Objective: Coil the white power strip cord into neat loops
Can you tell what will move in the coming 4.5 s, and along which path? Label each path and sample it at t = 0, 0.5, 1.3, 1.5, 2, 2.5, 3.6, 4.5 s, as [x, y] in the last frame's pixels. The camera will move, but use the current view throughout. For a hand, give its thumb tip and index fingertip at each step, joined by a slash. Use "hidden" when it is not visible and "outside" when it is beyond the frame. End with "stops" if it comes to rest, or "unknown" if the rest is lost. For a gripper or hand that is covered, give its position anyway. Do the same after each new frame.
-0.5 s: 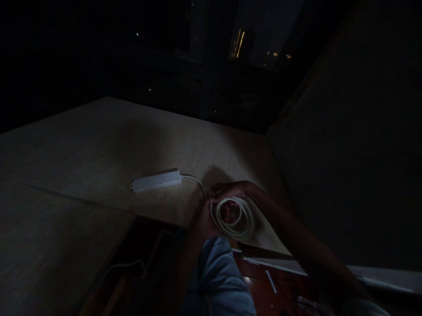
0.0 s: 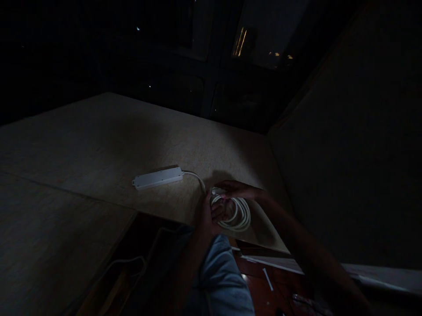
white power strip with cord: [230, 212] [227, 207] [230, 212] [230, 212] [231, 202] [229, 200] [225, 209] [224, 199]
left hand: [212, 192]/[215, 207] [209, 191]/[216, 204] [198, 188]/[224, 201] [206, 187]/[225, 202] [213, 190]/[217, 198] [211, 193]/[216, 200] [217, 193]/[217, 201] [209, 188]/[217, 190]
right hand: [221, 198]/[215, 189] [239, 203]/[234, 203] [238, 198]/[238, 203] [237, 199]/[237, 202] [243, 199]/[241, 194] [244, 197]/[241, 192] [216, 193]/[212, 190] [235, 195]/[233, 196]

